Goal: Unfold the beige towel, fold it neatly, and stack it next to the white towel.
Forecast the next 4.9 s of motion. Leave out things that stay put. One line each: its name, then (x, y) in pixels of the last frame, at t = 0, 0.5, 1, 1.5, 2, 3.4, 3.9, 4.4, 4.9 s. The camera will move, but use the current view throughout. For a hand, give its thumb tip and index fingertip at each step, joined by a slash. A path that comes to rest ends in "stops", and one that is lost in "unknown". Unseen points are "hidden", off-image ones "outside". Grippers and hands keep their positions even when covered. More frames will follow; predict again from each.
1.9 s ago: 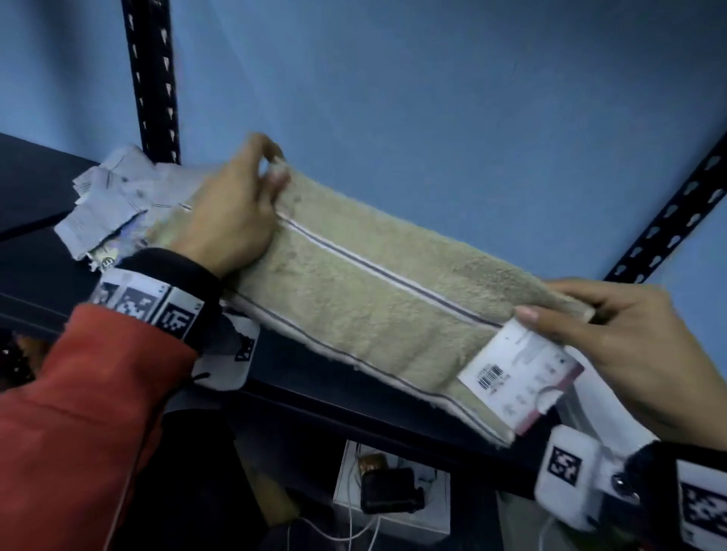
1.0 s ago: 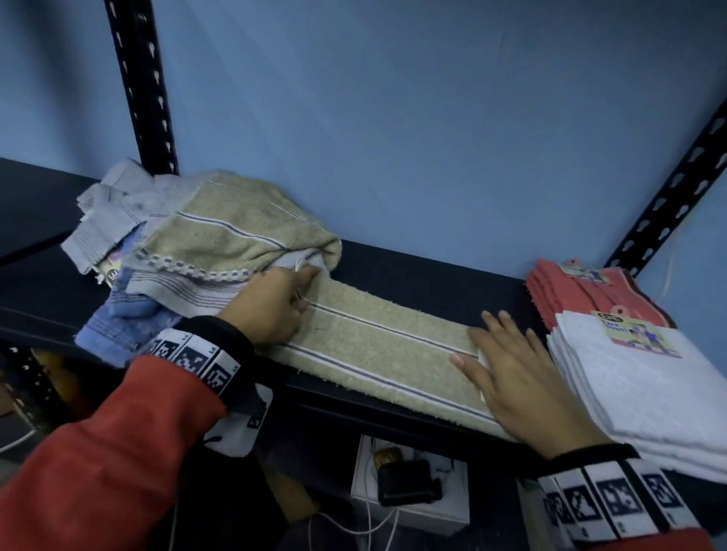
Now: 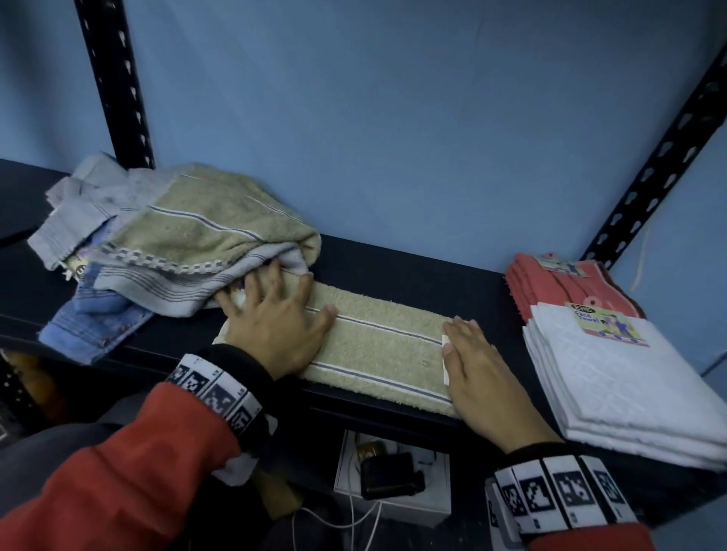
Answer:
beige striped towel: (358, 344) (355, 344) (363, 329) (388, 319) (392, 322) (396, 323) (395, 314) (382, 315) (377, 316)
left hand: (335, 305)/(311, 275) (362, 335)/(358, 298) (294, 294)/(291, 290) (331, 322)/(300, 340) (345, 322)/(324, 338) (360, 409)/(358, 381) (346, 344)/(353, 346) (326, 297)/(341, 290) (316, 287)/(333, 281)
right hand: (448, 347)/(443, 319) (449, 347)/(450, 331) (417, 350)/(421, 343) (425, 348)/(434, 328) (427, 388)/(419, 373) (463, 372)/(463, 378) (452, 364)/(461, 364) (408, 381)/(420, 342) (415, 357)/(425, 380)

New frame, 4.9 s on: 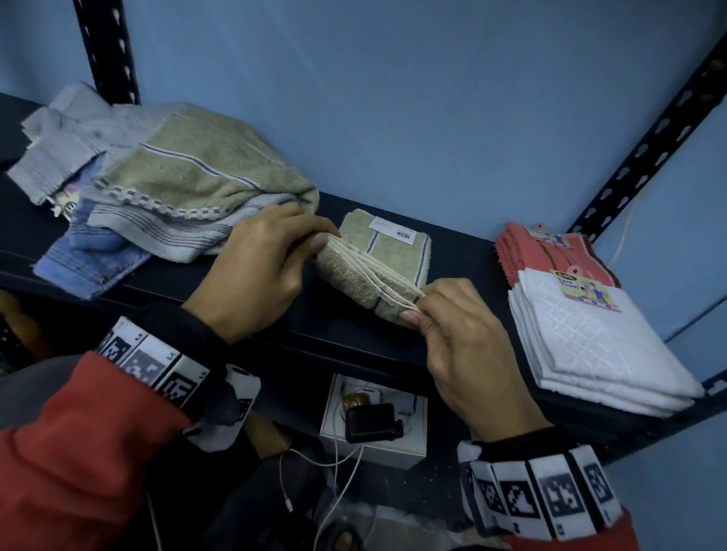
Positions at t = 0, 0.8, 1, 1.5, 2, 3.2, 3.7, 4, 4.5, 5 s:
beige striped towel: (377, 267) (368, 309) (357, 305) (366, 316) (372, 295) (359, 297) (381, 297) (390, 251) (385, 278) (394, 314)
left hand: (320, 235)/(336, 231) (333, 228)/(323, 259) (307, 232)/(304, 236) (335, 296)/(345, 293) (334, 261)/(343, 252) (354, 280)/(334, 241) (395, 343)/(399, 307) (371, 223)/(378, 231) (348, 205)/(354, 198) (357, 281)/(360, 249)
right hand: (411, 307)/(419, 328) (418, 291)/(437, 342) (397, 322)/(407, 273) (412, 325)/(414, 316) (419, 292)/(409, 272) (375, 282)/(384, 255) (445, 308)/(404, 282) (440, 281)/(435, 257) (439, 318)/(421, 286) (437, 279)/(437, 263)

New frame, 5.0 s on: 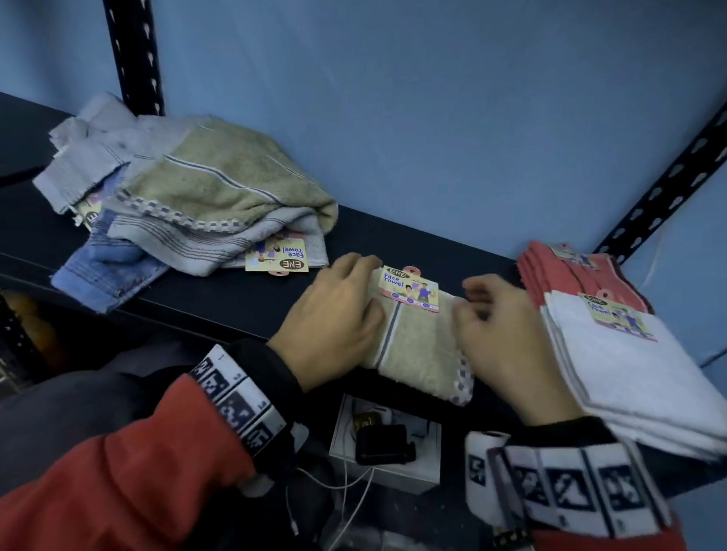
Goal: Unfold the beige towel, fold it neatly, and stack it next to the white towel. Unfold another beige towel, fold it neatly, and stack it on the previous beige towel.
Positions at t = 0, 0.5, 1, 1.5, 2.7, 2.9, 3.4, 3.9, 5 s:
beige striped towel: (415, 335) (404, 334) (414, 317) (463, 300) (453, 239) (478, 254) stops
beige striped towel: (225, 177) (225, 177) (225, 177) (225, 177) (225, 177) (225, 177) (240, 180) (301, 199) (363, 266)
left hand: (378, 301)/(381, 267) (383, 302)/(366, 267) (361, 300)/(355, 275) (368, 312)/(356, 278) (370, 316)/(359, 283) (363, 321)/(360, 293) (265, 244)/(264, 225) (315, 204)/(322, 195) (381, 286)/(383, 289)
right hand: (461, 301)/(461, 283) (445, 317)/(464, 298) (421, 321)/(455, 295) (425, 316)/(431, 312) (430, 290)/(447, 257) (368, 328)/(386, 290) (379, 325)/(393, 297) (382, 322)/(393, 296) (376, 320)/(387, 283)

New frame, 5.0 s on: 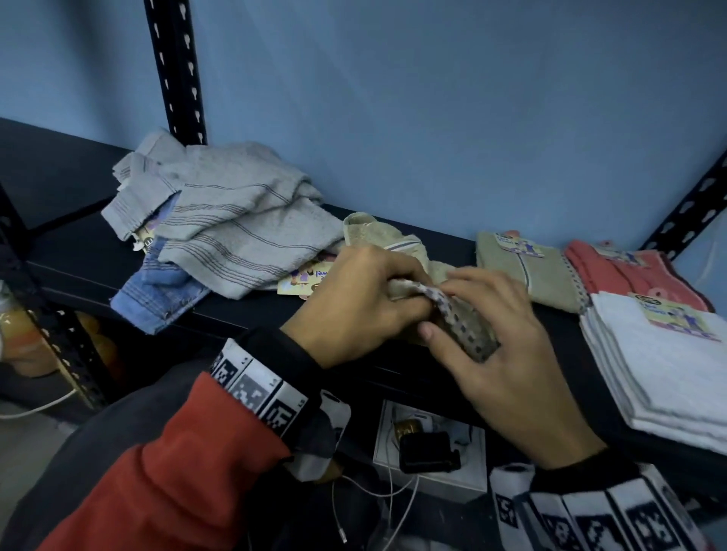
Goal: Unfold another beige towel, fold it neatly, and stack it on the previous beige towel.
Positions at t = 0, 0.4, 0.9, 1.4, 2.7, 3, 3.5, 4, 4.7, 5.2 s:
beige striped towel: (415, 278) (468, 293) (512, 310) (504, 315) (479, 316) (449, 325) (451, 327) (440, 318) (460, 324) (454, 322)
left hand: (431, 296)/(432, 299) (446, 288)/(436, 308) (435, 279)/(403, 312) (441, 293)/(418, 304) (387, 266)/(381, 286) (416, 284)/(431, 318) (435, 305)/(442, 338) (413, 286)/(431, 300) (425, 287)/(424, 325) (434, 297)/(421, 315)
right hand: (427, 330)/(436, 293) (542, 264)/(537, 271) (648, 244)/(591, 246) (571, 272)/(571, 273) (590, 270)/(600, 252) (485, 293)/(479, 297) (466, 310)/(480, 321) (440, 329)/(437, 348) (499, 296)/(506, 296) (479, 319)/(470, 300)

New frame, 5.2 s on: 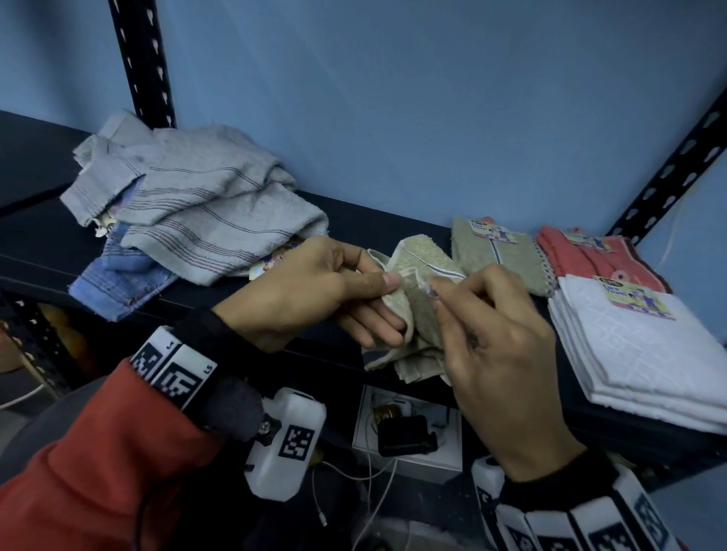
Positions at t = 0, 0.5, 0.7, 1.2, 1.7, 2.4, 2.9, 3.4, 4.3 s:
beige striped towel: (418, 301) (425, 285) (424, 284) (417, 303) (423, 316) (440, 324) (425, 331) (430, 332) (423, 330)
left hand: (400, 278)/(387, 296) (396, 280)/(384, 290) (405, 283)/(392, 294) (418, 311)/(421, 291) (443, 302)/(426, 285) (448, 334)/(436, 333) (413, 308)/(395, 322) (420, 306)/(420, 307) (407, 307)/(409, 305)
right hand: (443, 299)/(435, 280) (398, 321)/(393, 296) (400, 321)/(398, 305) (431, 303)/(421, 308) (449, 293)/(436, 302) (486, 287)/(476, 292) (432, 328)/(455, 284) (445, 316)/(457, 317) (456, 318)/(450, 317)

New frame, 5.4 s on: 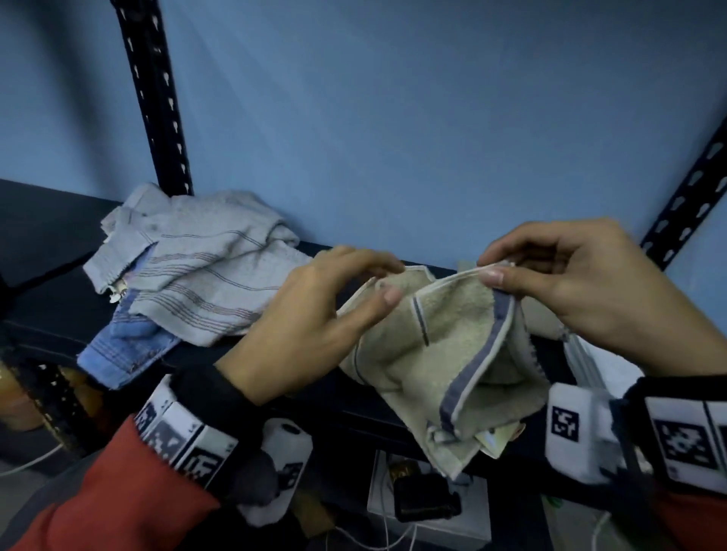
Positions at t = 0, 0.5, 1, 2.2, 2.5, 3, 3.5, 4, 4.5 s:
beige striped towel: (445, 358) (468, 353) (450, 355) (441, 357) (442, 330) (415, 356) (380, 316) (347, 289) (361, 304)
left hand: (401, 289)/(405, 277) (502, 278)/(487, 257) (481, 282)/(464, 289) (444, 287)/(425, 298) (337, 249)/(303, 270) (442, 269)/(445, 243) (365, 179)/(358, 169) (265, 152)/(258, 149) (291, 172)/(282, 166)
right hand: (485, 278)/(486, 269) (512, 257)/(518, 241) (478, 248)/(496, 241) (484, 244)/(500, 235) (582, 195)/(603, 196) (440, 244)/(492, 223) (435, 297)/(438, 297) (494, 325)/(494, 323) (503, 345)/(528, 365)

